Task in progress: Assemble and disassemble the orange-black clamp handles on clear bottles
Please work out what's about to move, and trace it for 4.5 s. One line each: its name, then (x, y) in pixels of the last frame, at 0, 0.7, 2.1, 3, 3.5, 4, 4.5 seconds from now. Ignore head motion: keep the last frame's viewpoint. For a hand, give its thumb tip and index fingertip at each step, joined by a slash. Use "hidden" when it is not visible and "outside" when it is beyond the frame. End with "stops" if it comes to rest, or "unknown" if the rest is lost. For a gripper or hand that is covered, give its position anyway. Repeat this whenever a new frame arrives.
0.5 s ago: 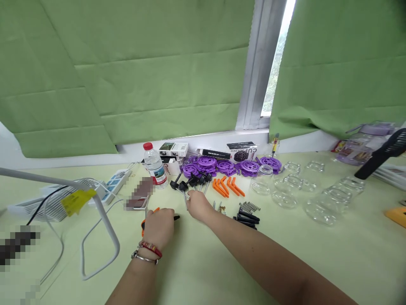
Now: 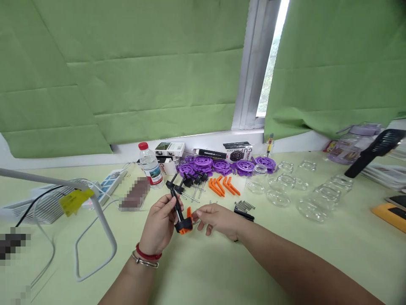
black clamp head with metal rod: (184, 225) (179, 209) (195, 204) (199, 209) (201, 212) stops
orange angled lever: (188, 217) (186, 218) (194, 197) hidden hidden hidden hidden
black plastic handle piece: (175, 201) (181, 190) (207, 221) (209, 224) (212, 228) (212, 222) (210, 222)
left hand: (177, 197)/(180, 197) (172, 199)/(175, 186) (214, 237)/(192, 195) (209, 237)/(199, 201) (212, 234)/(202, 205) (211, 230)/(204, 204) (212, 230)/(205, 205)
right hand: (195, 212)/(191, 220) (201, 226)/(200, 237) (206, 232)/(211, 231) (206, 234)/(211, 233) (219, 240)/(211, 233) (218, 233)/(213, 231) (216, 231)/(212, 228)

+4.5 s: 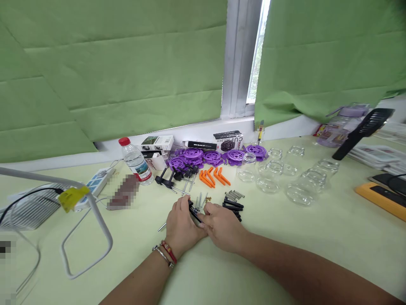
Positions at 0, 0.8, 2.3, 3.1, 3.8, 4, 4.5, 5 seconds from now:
black clamp head with metal rod: (190, 205) (190, 205) (187, 206) (177, 216) stops
orange angled lever: hidden hidden (185, 197) (173, 227) stops
black plastic handle piece: (197, 216) (197, 217) (205, 222) (226, 235) (229, 233) (226, 226) stops
metal coil spring: hidden hidden hidden (206, 229) (210, 224) (210, 222) (215, 223) (211, 216)
left hand: (201, 222)/(193, 199) (203, 222)/(193, 200) (204, 227)/(197, 208) (214, 242)/(217, 240) (205, 227)/(206, 234) (205, 226)/(205, 233) (204, 229)/(215, 230) (199, 224)/(209, 214)
right hand: (204, 224)/(201, 221) (206, 220)/(202, 219) (202, 229)/(207, 242) (227, 239)/(225, 237) (230, 240)/(228, 236) (226, 230)/(228, 231) (217, 218)/(215, 225) (221, 214)/(219, 215)

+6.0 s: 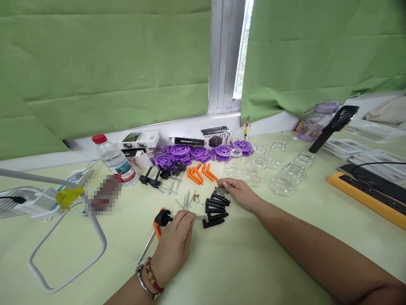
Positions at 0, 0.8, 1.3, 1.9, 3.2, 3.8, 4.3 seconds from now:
black clamp head with metal rod: (163, 218) (168, 219) (172, 219) (182, 223) (152, 200) (119, 195) (151, 197)
orange angled lever: (157, 230) (162, 239) (165, 244) (170, 245) (149, 220) (196, 173) (196, 169)
thin silver spring: hidden hidden hidden (190, 226) (169, 207) (157, 216) (157, 216)
left hand: (190, 225)/(198, 218) (184, 216)/(185, 206) (174, 224)/(176, 214) (182, 230)/(185, 217) (151, 200)/(156, 193) (129, 196)/(114, 188) (146, 202)/(153, 191)
right hand: (223, 183)/(218, 186) (223, 197)/(219, 193) (219, 197)/(217, 194) (189, 230)/(197, 245) (168, 202)/(166, 208) (193, 162)/(196, 170) (199, 172)/(199, 175)

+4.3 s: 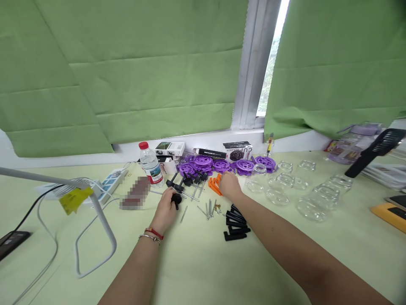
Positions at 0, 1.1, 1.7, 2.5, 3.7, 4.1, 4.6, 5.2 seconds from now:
black clamp head with metal rod: (176, 199) (174, 196) (173, 197) (179, 195) (186, 209) (186, 208) (189, 209) (190, 211)
orange angled lever: (219, 179) (229, 183) stops
left hand: (172, 203)/(178, 193) (173, 198)/(170, 191) (173, 203)/(171, 189) (182, 201)/(178, 189) (196, 204)/(191, 199) (194, 201)/(190, 202) (195, 201)/(192, 203) (196, 201)/(194, 205)
right hand: (221, 182)/(221, 185) (240, 276)/(233, 268) (240, 274)/(233, 270) (238, 271)/(231, 268) (226, 199)/(223, 200) (222, 206)/(216, 207) (227, 200)/(222, 203) (226, 198)/(223, 200)

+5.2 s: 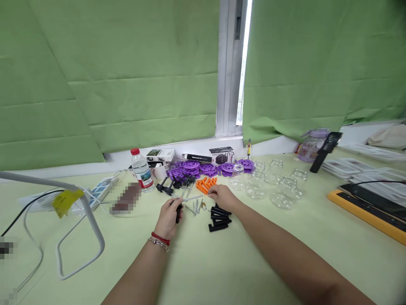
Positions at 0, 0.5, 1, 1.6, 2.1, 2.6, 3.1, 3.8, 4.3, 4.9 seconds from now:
black clamp head with metal rod: (178, 207) (194, 214) stops
left hand: (183, 197)/(181, 202) (200, 205)/(198, 209) stops
right hand: (210, 195)/(208, 198) (227, 205)/(227, 204) (226, 203)/(227, 208) (225, 204)/(227, 207) (225, 204)/(226, 208) (224, 204)/(227, 211) (224, 207)/(225, 207) (225, 205)/(227, 210) stops

